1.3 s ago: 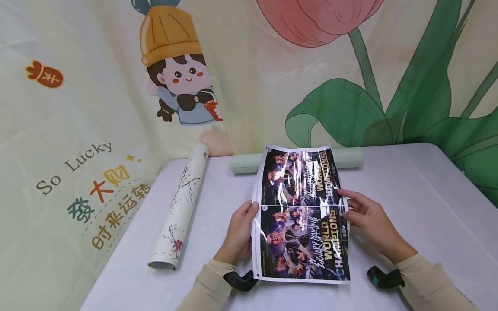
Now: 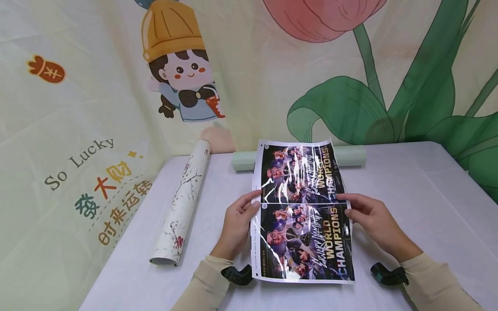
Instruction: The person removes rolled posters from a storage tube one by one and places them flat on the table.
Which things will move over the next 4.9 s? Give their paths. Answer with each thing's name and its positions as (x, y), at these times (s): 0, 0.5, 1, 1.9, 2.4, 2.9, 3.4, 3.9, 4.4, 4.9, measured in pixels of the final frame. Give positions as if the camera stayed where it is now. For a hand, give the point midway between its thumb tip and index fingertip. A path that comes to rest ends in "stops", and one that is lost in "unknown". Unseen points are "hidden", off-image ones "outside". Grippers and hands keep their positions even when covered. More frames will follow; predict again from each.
glossy World Champions poster: (302, 206) (302, 199) (305, 200) (303, 200) (303, 197) (306, 187) (317, 174) (313, 176) (316, 179) (315, 183)
left hand: (247, 196) (247, 189) (256, 195) (252, 194) (252, 193) (249, 190) (256, 195) (266, 202) (261, 202) (256, 196)
right hand: (326, 200) (326, 194) (329, 193) (328, 192) (327, 191) (333, 185) (342, 180) (335, 186) (352, 178) (365, 177)

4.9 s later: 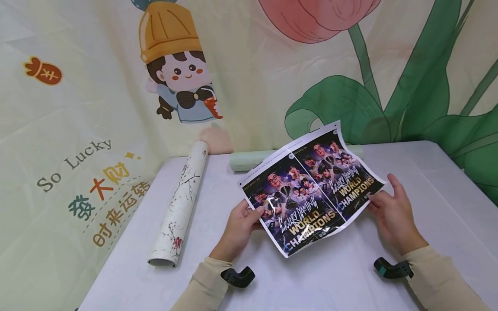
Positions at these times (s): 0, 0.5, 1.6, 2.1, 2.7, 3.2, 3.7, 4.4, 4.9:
glossy World Champions poster: (313, 187) (306, 185) (290, 193) (280, 203) (276, 204) (270, 201) stops
left hand: (252, 200) (235, 189) (227, 197) (219, 201) (210, 197) (206, 199) stops
right hand: (364, 182) (355, 183) (338, 193) (324, 204) (319, 205) (315, 214) (317, 213) (319, 213) (311, 218)

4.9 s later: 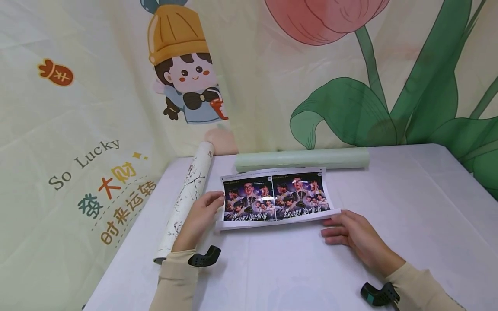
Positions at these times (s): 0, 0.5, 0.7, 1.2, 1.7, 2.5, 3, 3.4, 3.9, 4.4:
white blossom-patterned storage tube: (187, 200) (187, 200) (187, 200) (187, 198) (186, 197) (186, 187) (191, 173) (199, 169) (218, 166) (243, 168)
left hand: (212, 194) (193, 188) (178, 188) (173, 196) (175, 203) (172, 194) (177, 185) (182, 184) (195, 185) (213, 190)
right hand: (316, 214) (315, 209) (317, 210) (317, 210) (315, 213) (318, 211) (325, 207) (327, 205) (333, 200) (344, 196)

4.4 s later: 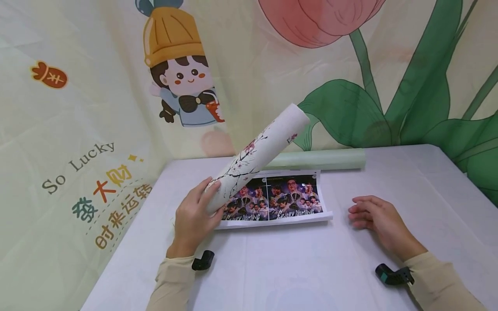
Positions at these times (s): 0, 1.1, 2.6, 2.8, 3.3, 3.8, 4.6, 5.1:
white blossom-patterned storage tube: (239, 172) (268, 181) (300, 189) (299, 188) (300, 183) (300, 181) (277, 183) (269, 180)
left hand: (209, 194) (227, 200) (250, 186) (248, 184) (238, 177) (212, 167) (240, 173) (237, 170)
right hand: (340, 199) (339, 195) (363, 181) (362, 181) (362, 182) (362, 184) (343, 189) (340, 190)

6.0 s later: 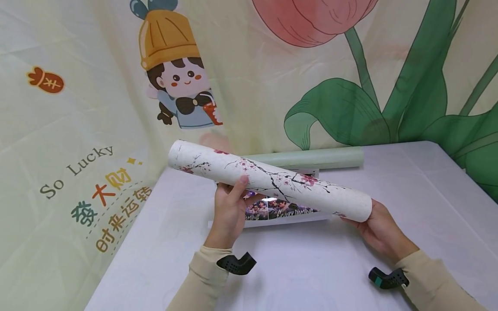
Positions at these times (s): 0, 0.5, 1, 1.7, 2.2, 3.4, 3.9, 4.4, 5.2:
white blossom-patterned storage tube: (269, 181) (269, 182) (265, 180) (262, 180) (260, 179) (259, 176) (259, 177) (263, 178) (256, 176)
white rolled-up poster: hidden hidden hidden (357, 207) (356, 206) (354, 189) (354, 188) (361, 196) (359, 187)
left hand: (230, 170) (229, 171) (225, 169) (221, 169) (219, 169) (218, 168) (218, 169) (224, 169) (215, 170)
right hand: (333, 194) (332, 200) (332, 198) (332, 203) (331, 201) (335, 198) (335, 196) (340, 190) (350, 189)

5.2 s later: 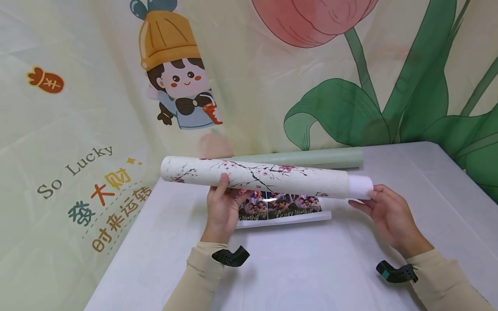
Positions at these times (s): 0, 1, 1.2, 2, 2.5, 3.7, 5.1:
white blossom-patterned storage tube: (255, 176) (249, 177) (253, 178) (268, 184) (258, 180) (248, 170) (264, 143)
white rolled-up poster: (359, 187) (370, 177) (373, 179) (387, 187) (395, 186) (405, 183) (393, 187)
left hand: (214, 170) (208, 172) (212, 173) (223, 177) (216, 175) (206, 169) (227, 140)
right hand: (350, 190) (390, 175) (389, 176) (355, 184) (366, 182) (395, 179) (382, 178)

